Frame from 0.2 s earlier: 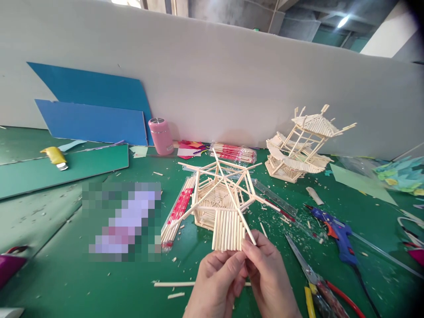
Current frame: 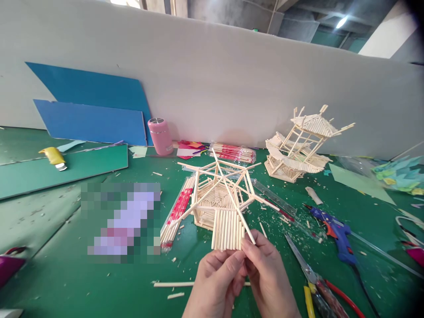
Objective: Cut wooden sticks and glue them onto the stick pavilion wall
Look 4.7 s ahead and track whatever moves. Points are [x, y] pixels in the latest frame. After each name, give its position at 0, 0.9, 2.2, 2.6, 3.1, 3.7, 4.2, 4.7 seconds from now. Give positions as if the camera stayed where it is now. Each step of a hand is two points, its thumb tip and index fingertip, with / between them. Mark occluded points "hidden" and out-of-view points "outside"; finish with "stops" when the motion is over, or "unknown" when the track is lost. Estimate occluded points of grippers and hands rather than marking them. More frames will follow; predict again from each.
short wooden stick: [243, 239] [242, 240] [244, 240] [264, 255] [261, 262] [259, 263] [257, 265] hidden
slightly longer wooden stick: hidden hidden hidden [230, 269] [238, 272] [250, 277] [251, 283] [254, 277]
left hand: [245, 252]/[248, 273] [244, 249]/[246, 276] [236, 249]/[247, 265] [224, 277]/[228, 291] [232, 267]/[231, 274] [266, 290]/[255, 308] [248, 284]/[249, 306] [249, 277]/[251, 290]
right hand: [243, 240]/[243, 252] [243, 240]/[241, 251] [243, 242]/[244, 255] [264, 261]/[265, 270] [264, 266]/[268, 276] [253, 276]/[249, 295] [260, 282]/[251, 286] [252, 275]/[254, 301]

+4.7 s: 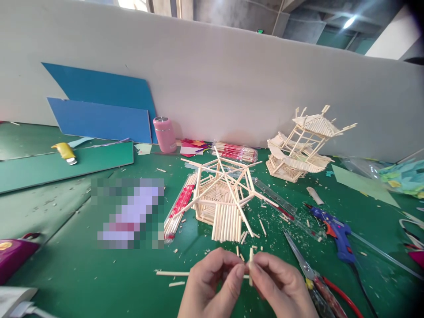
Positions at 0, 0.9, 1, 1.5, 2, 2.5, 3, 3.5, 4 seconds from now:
slightly longer wooden stick: [251, 265] [243, 235] [243, 235] [242, 234] [242, 235] [241, 233] [242, 234] [242, 243] [241, 269]
left hand: [246, 265]/[247, 277] [247, 244]/[250, 266] [247, 244]/[250, 264] [245, 244]/[247, 260] [244, 243]/[246, 265] [245, 241]/[246, 266] [245, 244]/[246, 267] [246, 254]/[247, 270] [243, 267]/[248, 266]
right hand: [249, 263]/[250, 288] [244, 237]/[248, 255] [243, 236]/[246, 254] [243, 234]/[247, 254] [245, 236]/[246, 255] [244, 235]/[245, 254] [243, 236]/[245, 253] [243, 243]/[243, 257] [242, 270]/[241, 287]

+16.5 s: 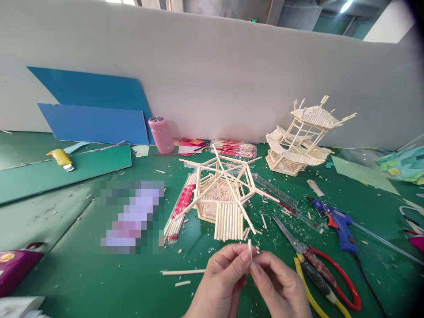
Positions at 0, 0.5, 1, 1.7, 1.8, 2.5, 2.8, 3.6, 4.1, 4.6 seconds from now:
shears with red and yellow handles: [302, 251] [302, 251] [302, 251] [302, 251] [302, 251] [302, 251] [302, 251] [305, 253] [313, 254] hidden
slightly longer wooden stick: [250, 251] [245, 235] [244, 230] [244, 229] [244, 229] [244, 230] [244, 230] [238, 255] [237, 255] [234, 255]
left hand: [251, 253]/[253, 254] [249, 245]/[250, 252] [242, 238]/[242, 253] [237, 235]/[240, 252] [237, 234]/[241, 251] [236, 235]/[241, 251] [237, 236]/[241, 256] [242, 254]/[246, 269] [240, 253]/[242, 264] [237, 254]/[240, 263]
right hand: [250, 266]/[247, 279] [248, 245]/[247, 260] [245, 238]/[244, 252] [244, 238]/[247, 255] [244, 238]/[246, 255] [244, 239]/[243, 253] [245, 241]/[245, 256] [334, 283]/[329, 263] [338, 286]/[329, 270] unknown

